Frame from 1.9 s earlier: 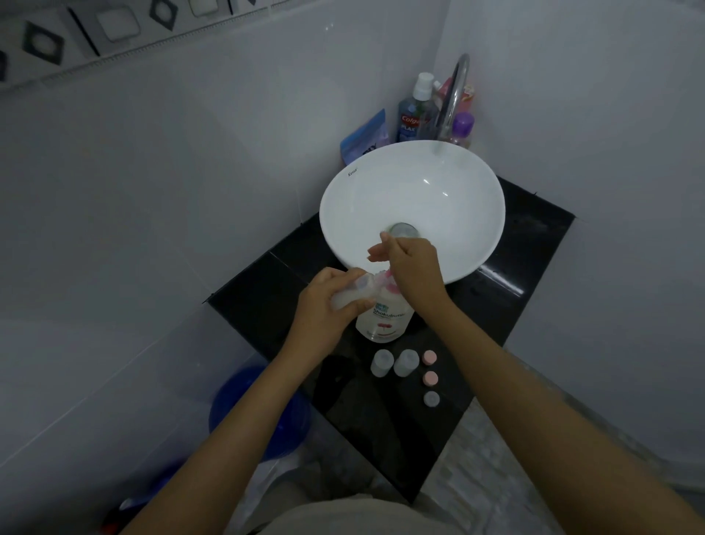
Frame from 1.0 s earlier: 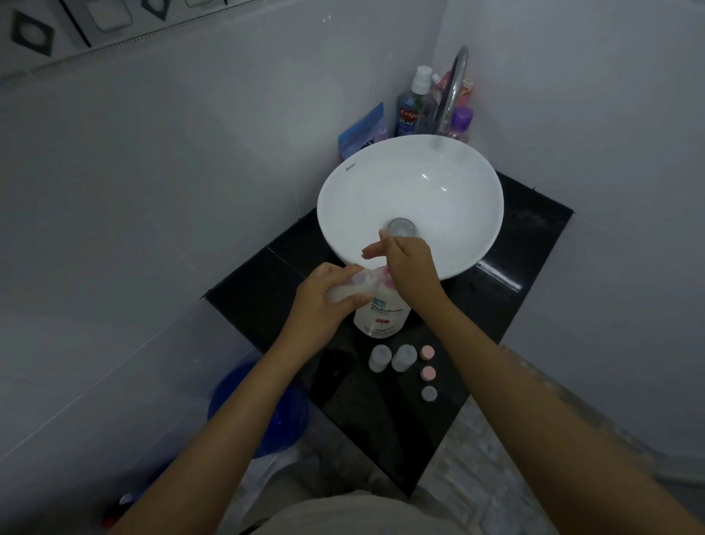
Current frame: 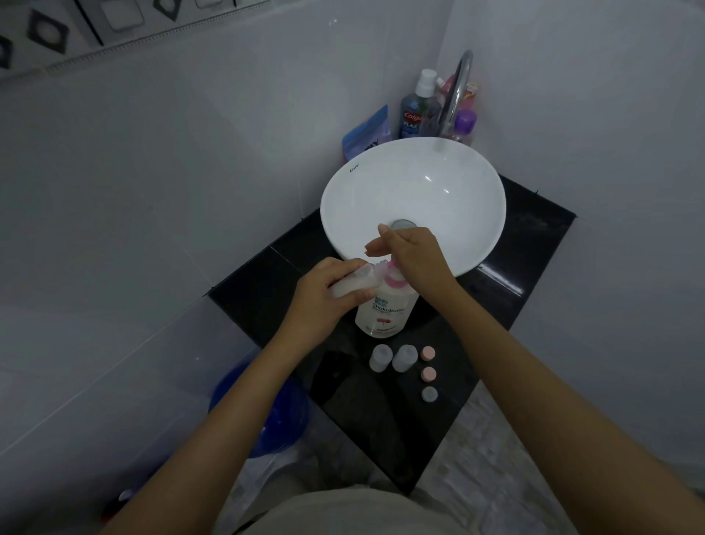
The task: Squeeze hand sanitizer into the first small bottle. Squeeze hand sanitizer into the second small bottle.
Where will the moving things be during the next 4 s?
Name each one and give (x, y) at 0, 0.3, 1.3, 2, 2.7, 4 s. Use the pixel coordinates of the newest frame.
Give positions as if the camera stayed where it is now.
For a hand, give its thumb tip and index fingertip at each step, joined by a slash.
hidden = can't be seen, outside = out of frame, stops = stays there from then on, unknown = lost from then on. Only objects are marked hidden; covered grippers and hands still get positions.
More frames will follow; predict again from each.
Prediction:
small clear plastic bottle: (356, 280) (358, 283) (345, 351) (349, 351) hidden (352, 349)
small clear plastic bottle: (380, 357) (380, 357) (380, 357) (380, 357) (380, 360) (357, 285)
left hand: (372, 288)/(369, 259) (372, 293)/(368, 261) (350, 362)/(350, 341) (352, 360)/(358, 317) (387, 363)/(384, 343) (372, 292)/(366, 267)
right hand: (382, 225)/(368, 244) (382, 225)/(368, 245) (384, 230)/(372, 251) (384, 231)/(371, 253) (383, 231)/(371, 253) (386, 235)/(367, 261)

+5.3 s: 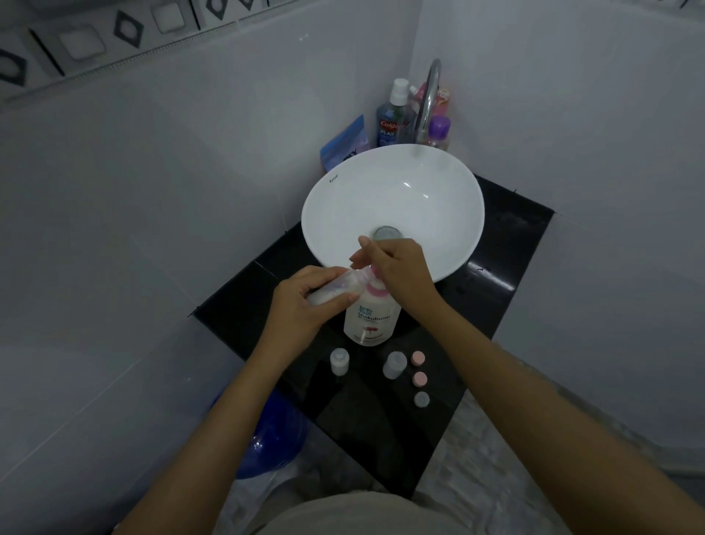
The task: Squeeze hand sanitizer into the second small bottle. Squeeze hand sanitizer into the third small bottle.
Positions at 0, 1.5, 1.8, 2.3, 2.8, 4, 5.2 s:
small clear plastic bottle: (337, 288) (339, 289) (336, 284) (338, 288) (338, 291) (340, 314) (365, 365)
left hand: (352, 293)/(349, 268) (353, 294)/(349, 269) (353, 288)/(347, 261) (353, 292)/(349, 265) (354, 298)/(351, 271) (353, 323)/(345, 294) (374, 375)/(371, 340)

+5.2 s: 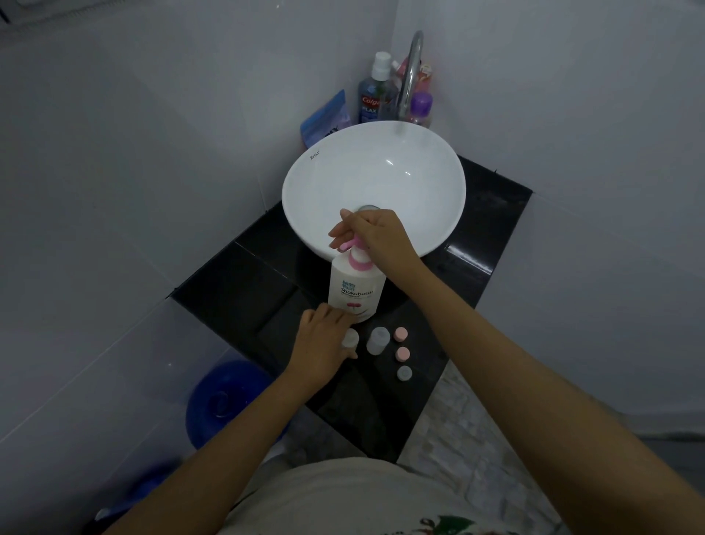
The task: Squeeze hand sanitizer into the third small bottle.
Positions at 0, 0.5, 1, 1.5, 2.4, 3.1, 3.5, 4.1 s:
small clear plastic bottle: (378, 341) (381, 339) (324, 293) (318, 266) (318, 259) stops
left hand: (358, 350)/(355, 316) (382, 336)/(376, 319) (341, 302)/(331, 275) (335, 271)/(329, 245) (335, 266)/(331, 238) (336, 271)/(333, 243) (335, 263)/(331, 237) (337, 264)/(333, 238)

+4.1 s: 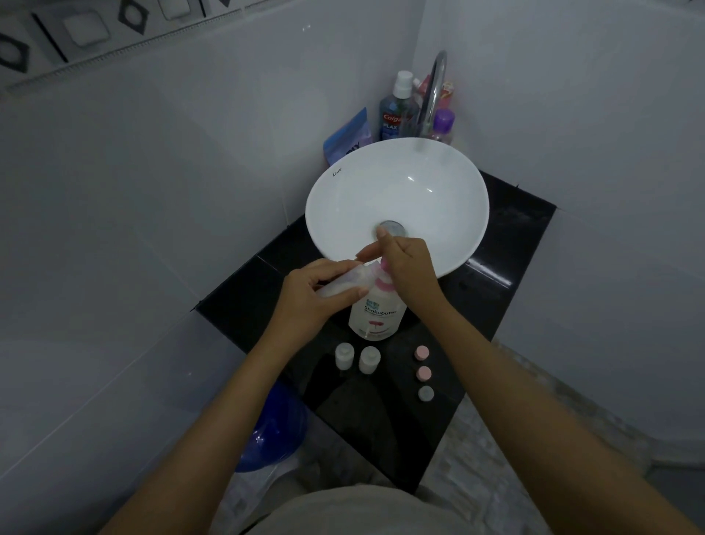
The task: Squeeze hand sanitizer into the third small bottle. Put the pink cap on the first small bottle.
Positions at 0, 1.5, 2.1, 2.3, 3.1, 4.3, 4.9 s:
small clear plastic bottle: (347, 282) (348, 282) (348, 285) (347, 293) (342, 332) (375, 372) (387, 388)
small pink cap: (422, 353) (422, 353) (422, 353) (422, 353) (422, 353) (411, 354) (425, 369)
left hand: (362, 286)/(359, 260) (363, 285)/(360, 258) (366, 293)/(361, 262) (367, 299)/(356, 261) (347, 330)/(343, 299) (378, 366)/(382, 345) (391, 374)/(397, 351)
right hand: (382, 229)/(360, 255) (373, 231)/(357, 254) (380, 234)/(360, 257) (381, 231)/(363, 237) (424, 289)/(421, 293) (417, 363)/(410, 338) (424, 370)/(423, 353)

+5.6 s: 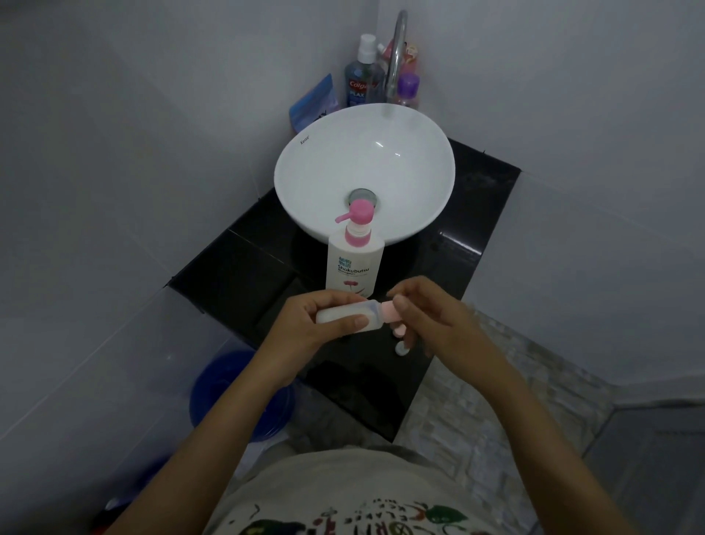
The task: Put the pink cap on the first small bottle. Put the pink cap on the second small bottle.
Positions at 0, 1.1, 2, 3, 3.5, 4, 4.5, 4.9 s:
small clear plastic bottle: (349, 317) (354, 343) (369, 321) (372, 320) (372, 320) hidden hidden hidden
small pink cap: (390, 312) (392, 340) (376, 311) (376, 311) hidden hidden hidden hidden
small pink cap: (400, 330) hidden hidden (398, 301) (384, 304) (386, 313) stops
left hand: (362, 320)/(369, 299) (371, 351)/(371, 329) (351, 330)/(346, 297) (338, 310)/(331, 279) (355, 318)/(362, 297) (359, 326)/(367, 303) stops
right hand: (394, 299)/(387, 304) (390, 344)/(385, 334) (374, 323)/(373, 296) (396, 298)/(401, 296) (392, 315)/(384, 291) (393, 320)/(392, 303) (386, 304)/(383, 315) (386, 318)/(381, 302)

